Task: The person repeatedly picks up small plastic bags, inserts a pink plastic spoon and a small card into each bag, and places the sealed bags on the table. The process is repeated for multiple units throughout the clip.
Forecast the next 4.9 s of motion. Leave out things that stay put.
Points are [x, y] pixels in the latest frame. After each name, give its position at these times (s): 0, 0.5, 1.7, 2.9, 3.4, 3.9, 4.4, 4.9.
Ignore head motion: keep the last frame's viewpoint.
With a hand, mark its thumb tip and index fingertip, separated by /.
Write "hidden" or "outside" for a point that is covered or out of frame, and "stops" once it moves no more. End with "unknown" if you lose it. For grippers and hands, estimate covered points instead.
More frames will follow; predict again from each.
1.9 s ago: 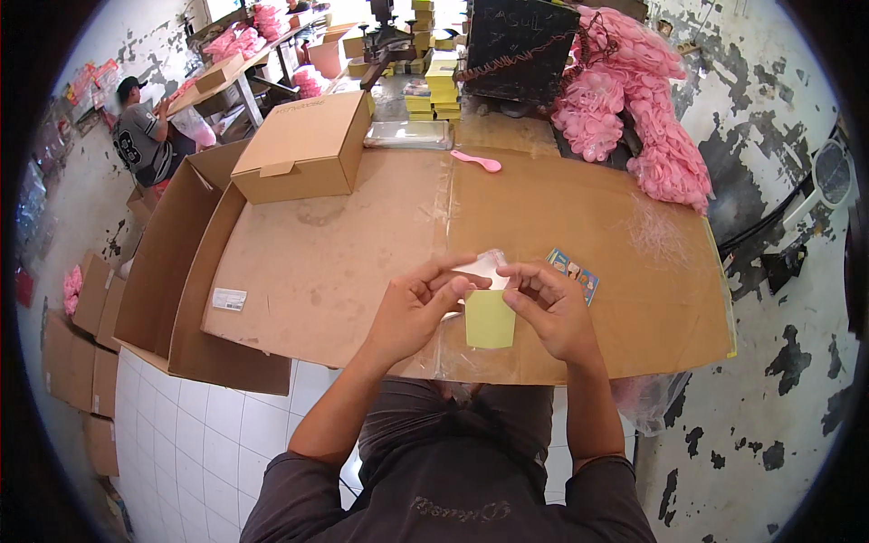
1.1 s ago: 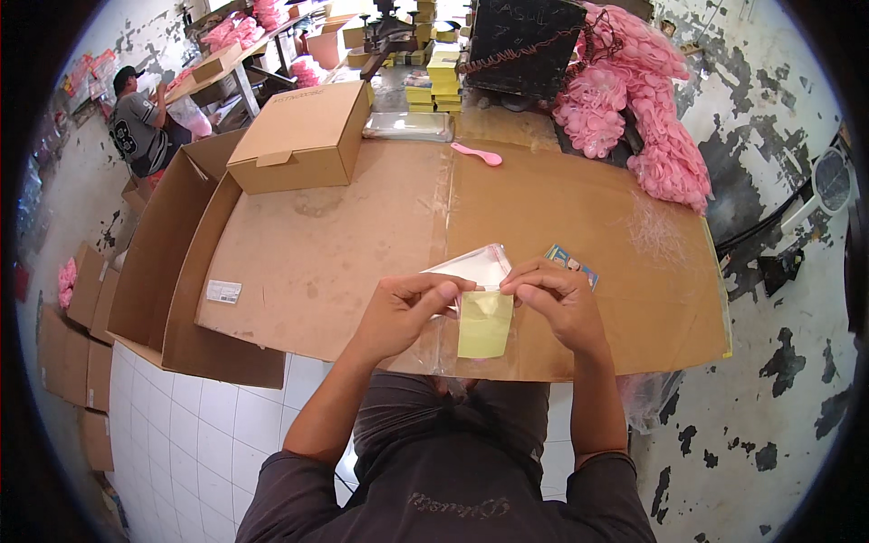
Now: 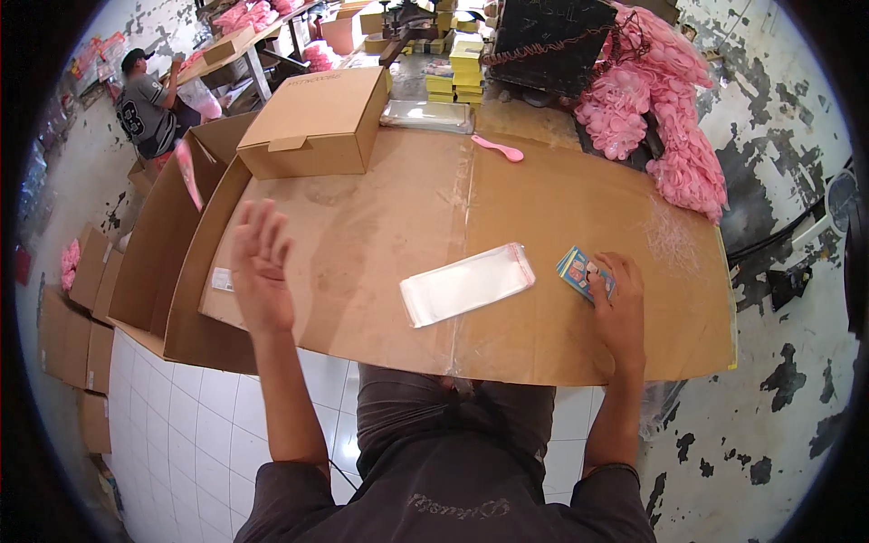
left hand: [251, 233]/[263, 204] [465, 265]/[462, 250] [463, 264]/[459, 257] [464, 267]/[460, 260] stops
right hand: [595, 277]/[602, 256] [603, 282]/[609, 269] [579, 298]/[598, 257] [586, 287]/[619, 266] [597, 294]/[611, 269] stops

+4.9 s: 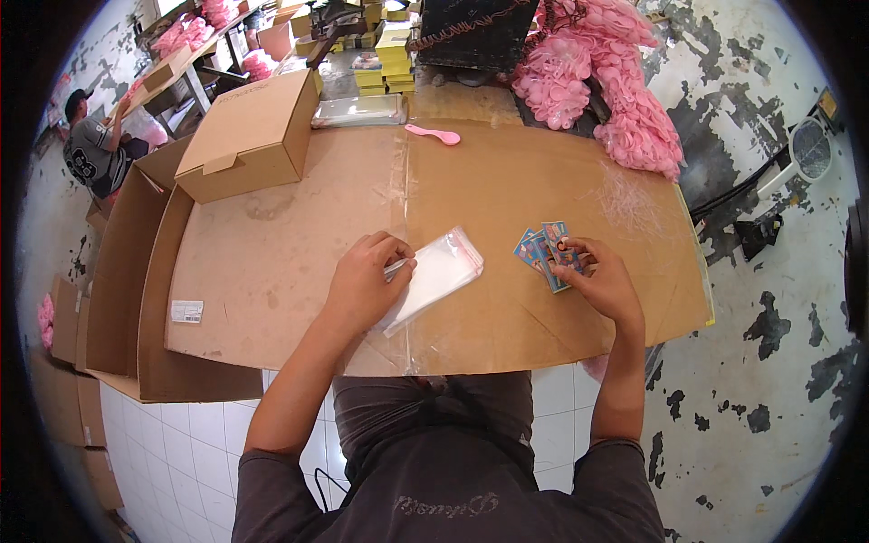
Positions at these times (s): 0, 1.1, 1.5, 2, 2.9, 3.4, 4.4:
blue printed card with yellow back: hidden hidden hidden hidden [575, 244] [550, 271] [499, 292]
right hand: [558, 272]/[568, 244] [558, 273]/[568, 245] [559, 272]/[569, 245] [561, 268]/[569, 246] [585, 251]/[583, 250] [563, 289]/[571, 294] [517, 285]/[511, 277]

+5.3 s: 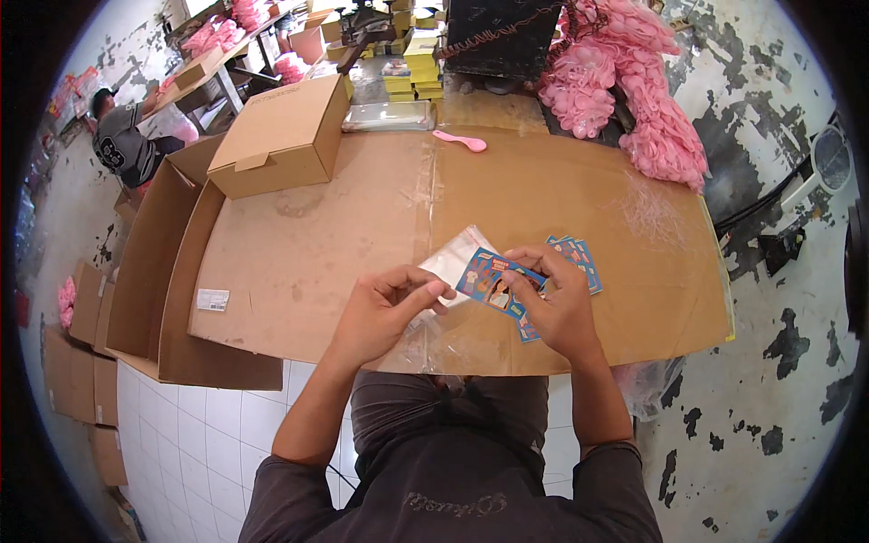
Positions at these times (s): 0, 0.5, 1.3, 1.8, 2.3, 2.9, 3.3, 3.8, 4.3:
pink plastic spoon: [460, 140] [460, 140] [460, 140] [460, 140] [460, 140] [475, 209] [501, 258] [447, 366] [471, 287]
blue printed card with yellow back: [498, 281] [478, 294] [464, 272] [459, 262] [423, 257] [439, 274] [454, 320] [452, 344] [457, 291]
clear plastic bag: [437, 305] [433, 312] [424, 299] [438, 288] [421, 263] [436, 282] [454, 322] [463, 338] [455, 293]
left hand: [436, 283]/[442, 286] [453, 298]/[457, 296] [438, 280]/[440, 280] [445, 278]/[446, 273] [416, 244]/[423, 234] [428, 267]/[435, 249] [458, 309]/[463, 290] [464, 323]/[476, 307] [452, 323]/[462, 265]
right hand: [509, 277]/[509, 259] [498, 282]/[485, 268] [475, 252]/[464, 241] [464, 241]/[454, 213] [460, 162]/[450, 151] [468, 194]/[463, 172] [507, 242]/[520, 198] [505, 298]/[494, 275] [490, 286]/[480, 276]

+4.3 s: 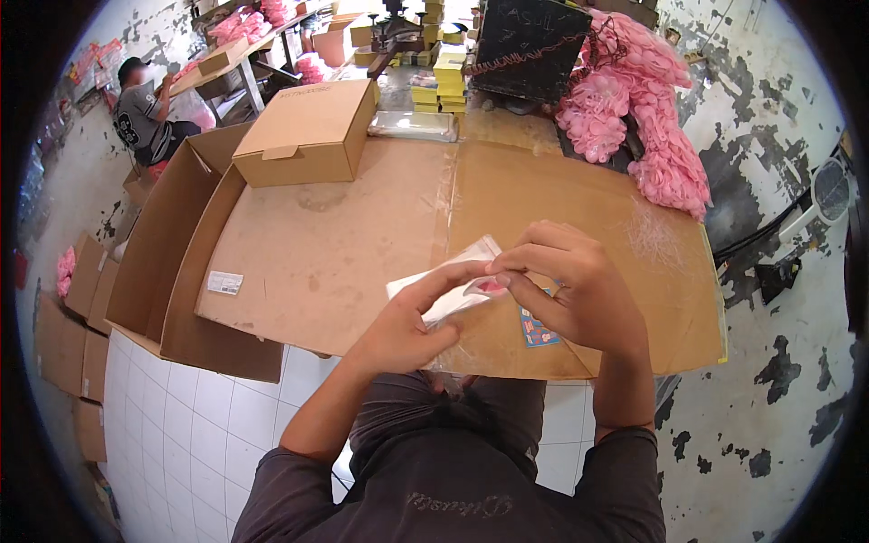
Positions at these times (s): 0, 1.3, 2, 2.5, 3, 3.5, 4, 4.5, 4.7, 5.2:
pink plastic spoon: [490, 286] [461, 366] [478, 369] [469, 367] [468, 373] [460, 365] [203, 179] hidden hidden hidden
blue printed card with yellow back: [478, 289] [475, 335] [491, 337] [482, 337] [479, 339] [470, 328] [188, 198] hidden hidden hidden
clear plastic bag: [475, 291] [474, 333] [491, 335] [481, 338] [477, 342] [468, 331] [191, 194] hidden hidden hidden
left hand: [467, 320]/[482, 267] [465, 305]/[475, 282] [481, 301]/[481, 264] [464, 315]/[471, 302] [452, 315]/[463, 301] [449, 324]/[451, 290] [243, 233]/[251, 216] [549, 515]/[617, 525] [496, 501]/[569, 538] [459, 447]/[499, 467]
right hand: [511, 285]/[503, 275] [684, 273]/[685, 263] [508, 328]/[507, 298] [510, 318]/[506, 310] [507, 322]/[505, 318] [490, 337]/[489, 297] [498, 345]/[496, 319] [499, 342]/[497, 318] [493, 349]/[489, 326] [498, 350]/[495, 333]

